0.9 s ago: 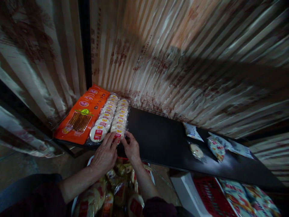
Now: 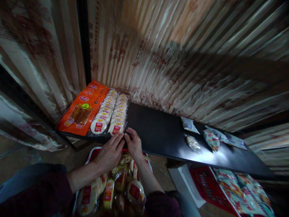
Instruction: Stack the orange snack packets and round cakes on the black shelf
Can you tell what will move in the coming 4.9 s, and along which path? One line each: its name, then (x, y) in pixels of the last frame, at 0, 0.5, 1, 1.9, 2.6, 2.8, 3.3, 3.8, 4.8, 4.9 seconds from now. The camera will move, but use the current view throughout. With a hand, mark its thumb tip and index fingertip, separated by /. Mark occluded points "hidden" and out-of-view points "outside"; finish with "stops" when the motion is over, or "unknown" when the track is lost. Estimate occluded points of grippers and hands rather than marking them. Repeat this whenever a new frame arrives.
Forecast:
wrapped round white cake with red label: hidden hidden hidden (148, 160) (146, 152) (145, 148) (150, 151) (152, 152) stops
left hand: (120, 150)/(125, 142) (128, 168)/(135, 163) (137, 165)/(144, 159) (145, 164)/(148, 157) (145, 151)/(144, 149) (144, 149)/(143, 146) (143, 153)/(148, 148) (146, 158)/(154, 154) (144, 157)/(153, 156) (145, 157)/(153, 157)
right hand: (126, 134)/(127, 128) (138, 153)/(135, 151) (153, 165)/(149, 158) (157, 160)/(153, 159) (157, 154)/(154, 148) (155, 152)/(153, 149) (160, 152)/(154, 150) (164, 150)/(155, 148) (170, 151)/(157, 147) (168, 151)/(157, 148)

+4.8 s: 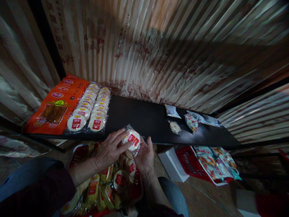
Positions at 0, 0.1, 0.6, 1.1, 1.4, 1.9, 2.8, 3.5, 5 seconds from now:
wrapped round white cake with red label: (131, 140) (131, 140) (128, 137) (128, 136) (128, 136) (127, 134) (121, 132) (126, 132) (126, 122)
left hand: (123, 146)/(131, 143) (123, 145)/(131, 144) (119, 139)/(129, 138) (118, 138)/(128, 135) (118, 140)/(128, 134) (124, 140)/(127, 133) (118, 132)/(119, 131) (124, 139)/(126, 129) (118, 132)/(124, 122)
right hand: (148, 136)/(136, 134) (146, 136)/(136, 135) (138, 139)/(135, 134) (137, 140)/(136, 134) (136, 140)/(136, 134) (133, 141)/(132, 133) (130, 141)/(130, 134) (128, 141)/(129, 131) (127, 126)/(131, 121)

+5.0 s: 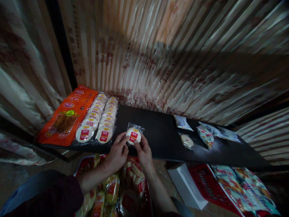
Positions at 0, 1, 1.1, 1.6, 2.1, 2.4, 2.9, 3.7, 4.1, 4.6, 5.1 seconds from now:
wrapped round white cake with red label: (134, 136) (129, 115) (129, 114) (127, 108) (125, 105) (124, 105) stops
left hand: (126, 147)/(132, 136) (128, 121)/(130, 118) (129, 119)/(130, 116) (128, 111)/(129, 111) (128, 109)/(129, 110) (127, 109)/(129, 110) (127, 108)/(128, 109) (127, 109)/(129, 110) (128, 111)/(130, 113) (128, 124)/(128, 123) (130, 143)/(130, 140)
right hand: (135, 140)/(139, 134) (131, 120)/(134, 116) (131, 118)/(134, 115) (128, 111)/(132, 108) (130, 107)/(129, 106) (130, 106)/(128, 105) (126, 109)/(125, 107) (127, 110)/(125, 107) (128, 113)/(126, 110) (128, 126)/(125, 121) (129, 144)/(126, 137)

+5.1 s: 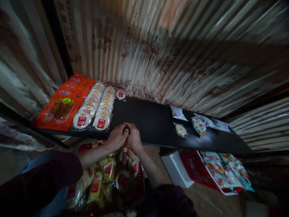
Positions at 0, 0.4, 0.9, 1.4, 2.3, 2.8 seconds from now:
left hand: (126, 129)/(127, 127) (129, 150)/(133, 143) (125, 164)/(132, 155) (124, 163)/(131, 154) (123, 155)/(127, 151) (124, 158)/(125, 154)
right hand: (126, 131)/(123, 125) (133, 146)/(128, 140) (134, 158)/(131, 152) (133, 159)/(132, 151) (138, 159)/(135, 159) (135, 161)/(133, 159)

